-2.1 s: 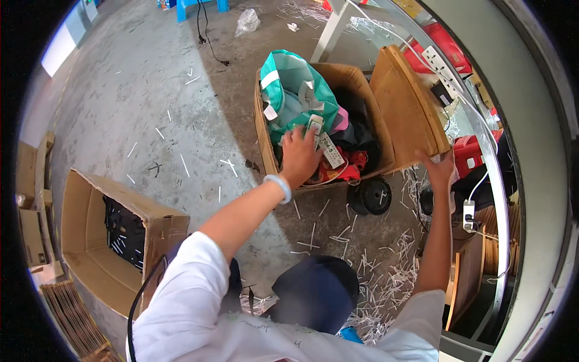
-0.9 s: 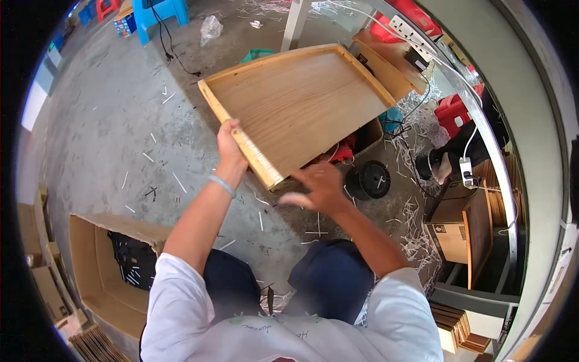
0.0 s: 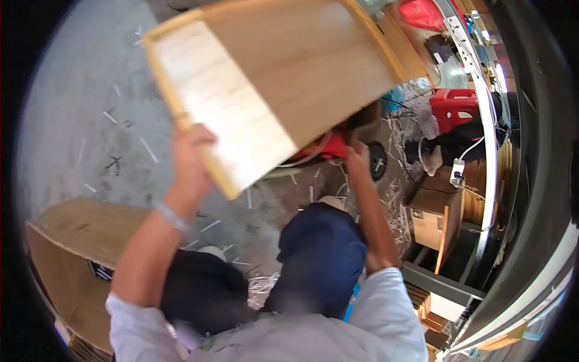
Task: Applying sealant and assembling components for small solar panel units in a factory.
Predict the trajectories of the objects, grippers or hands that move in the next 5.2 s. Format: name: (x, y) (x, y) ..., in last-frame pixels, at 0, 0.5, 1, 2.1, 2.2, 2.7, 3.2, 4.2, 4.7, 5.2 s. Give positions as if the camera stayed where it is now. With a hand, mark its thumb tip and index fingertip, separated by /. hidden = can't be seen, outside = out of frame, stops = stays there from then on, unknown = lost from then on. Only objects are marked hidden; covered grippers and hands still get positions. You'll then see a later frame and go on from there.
shallow wooden tray: (271, 81) (254, 83) (237, 86) stops
cardboard box filled with bags and power strips: (317, 149) (253, 142) stops
blue soldering station: (392, 100) (392, 100) (392, 100) (380, 104) (376, 103) (396, 104) (465, 91) hidden hidden (296, 35)
black stand with soldering iron: hidden (362, 102) (362, 102) (364, 115) (360, 116) (373, 128) (428, 135) hidden hidden (225, 77)
right hand: (345, 147)/(349, 142) (340, 131)/(331, 132) (412, 108)/(417, 111) (384, 117)/(390, 102) (382, 117)/(387, 102) (405, 119)/(413, 95) (460, 113)/(493, 96) (397, 107)/(396, 106) (362, 112)/(364, 105) (370, 118)/(374, 113)

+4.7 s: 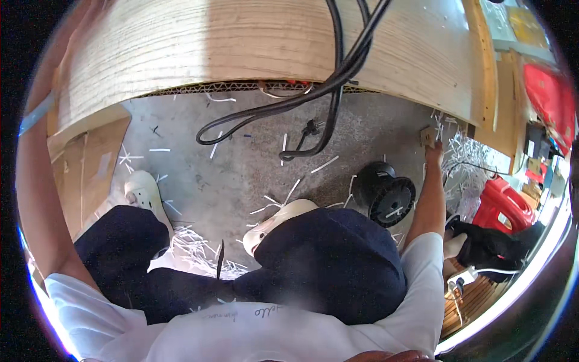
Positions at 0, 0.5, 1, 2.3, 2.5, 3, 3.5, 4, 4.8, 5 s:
small brown sponge: (428, 137) (418, 133) (407, 136) outside outside hidden hidden hidden hidden hidden
right hand: (411, 135)/(419, 130) (418, 147)/(426, 145) (416, 161)/(424, 156) outside/(289, 51) (142, 193)/(120, 219) unknown

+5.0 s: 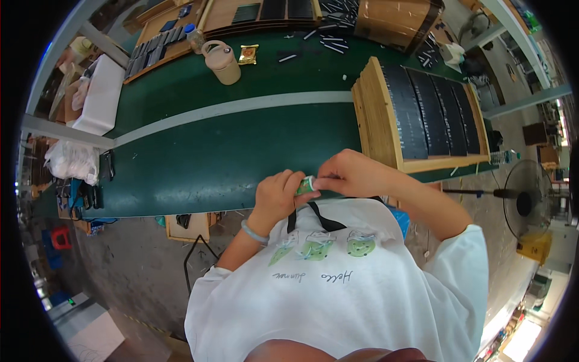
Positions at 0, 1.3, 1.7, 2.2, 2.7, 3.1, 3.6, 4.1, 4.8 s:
green and white sealant tube: (304, 186) (446, 211) (441, 203) (431, 197) (445, 198) (447, 197) (447, 197) (450, 197) (454, 196)
clear plastic nozzle: hidden (459, 210) (464, 204) (462, 200) (460, 196) (459, 193) (457, 193) (463, 192) (465, 191)
left hand: (317, 194)/(303, 176) (450, 217)/(448, 209) (448, 208)/(442, 210) (439, 200)/(433, 202) (449, 197)/(446, 198) (451, 198)/(448, 197) (451, 198)/(446, 197) (455, 199)/(449, 197) (457, 196)/(452, 197)
right hand: (322, 183)/(333, 185) (456, 213)/(456, 211) (462, 206)/(464, 202) (447, 191)/(446, 185) (463, 194)/(458, 189) (462, 192)/(460, 186) (457, 192)/(458, 188) (463, 194)/(460, 189) (464, 192)/(461, 189)

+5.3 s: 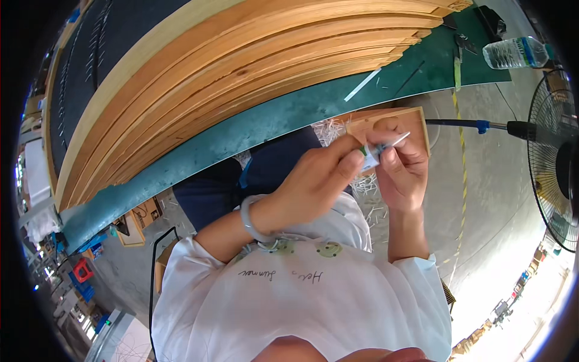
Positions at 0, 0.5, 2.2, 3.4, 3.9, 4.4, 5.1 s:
green and white sealant tube: (365, 158) (364, 135) (340, 127) (234, 220) (226, 220) (222, 223) (221, 220)
clear plastic nozzle: (394, 142) (395, 121) (366, 103) (218, 164) (216, 166) stops
green utility knife: (458, 70) (458, 70) (458, 70) (256, 149) (242, 159) (239, 156) (236, 155)
left hand: (365, 158)/(363, 159) (370, 143)/(354, 130) (353, 138)/(333, 121) (219, 174)/(229, 176) (217, 174)/(230, 175) (212, 172)/(226, 168) (210, 175)/(223, 174)
right hand: (392, 145)/(379, 134) (382, 129)/(380, 123) (429, 105)/(402, 89) (255, 158)/(250, 145) (241, 163)/(234, 150) (245, 161)/(236, 150) (236, 162)/(232, 152)

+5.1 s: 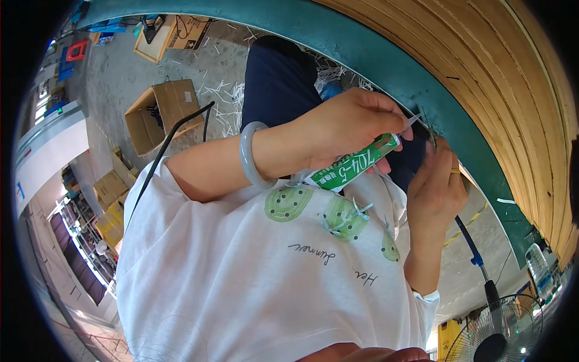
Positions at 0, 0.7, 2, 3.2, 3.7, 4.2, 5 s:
green utility knife: (432, 136) (422, 133) (420, 130) (419, 127) (416, 122) (415, 118) (415, 116)
right hand: (430, 145)/(438, 136) (424, 146)/(434, 132) (426, 145)/(431, 125) (426, 159)/(428, 126) (428, 152)/(427, 123) (430, 159)/(420, 119) (429, 158)/(422, 116)

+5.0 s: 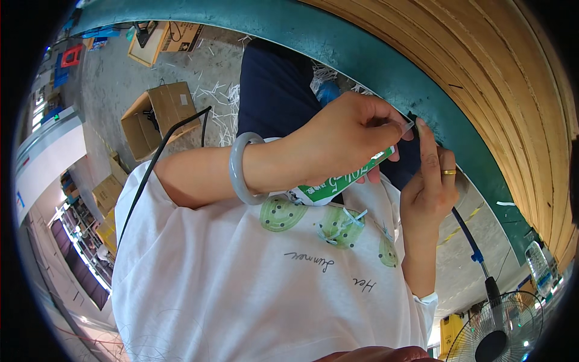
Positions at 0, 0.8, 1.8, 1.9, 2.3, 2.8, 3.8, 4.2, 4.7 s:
green and white sealant tube: (345, 179) (377, 171) (429, 237) (438, 251) (438, 279) (484, 277) (498, 280) (495, 291) (550, 247)
clear plastic nozzle: (407, 128) (422, 147) (481, 202) (490, 211) (490, 253) (458, 208) (462, 227) (464, 231) (534, 188)
green utility knife: (416, 125) (449, 179) (532, 240) (532, 240) (532, 240) (532, 240) hidden hidden hidden
left hand: (404, 132)/(405, 138) (411, 152)/(424, 154) (472, 210)/(478, 217) (482, 219)/(488, 227) (478, 261)/(485, 265) (468, 218)/(480, 221) (459, 296)/(478, 270) (461, 300)/(477, 278) (457, 287)/(502, 221)
right hand: (429, 165)/(423, 124) (440, 186)/(451, 163) (519, 247)/(526, 253) (487, 232)/(501, 243) (440, 230)/(459, 260) (491, 316)/(514, 265) (528, 292)/(531, 233) (520, 308)/(530, 250) unknown

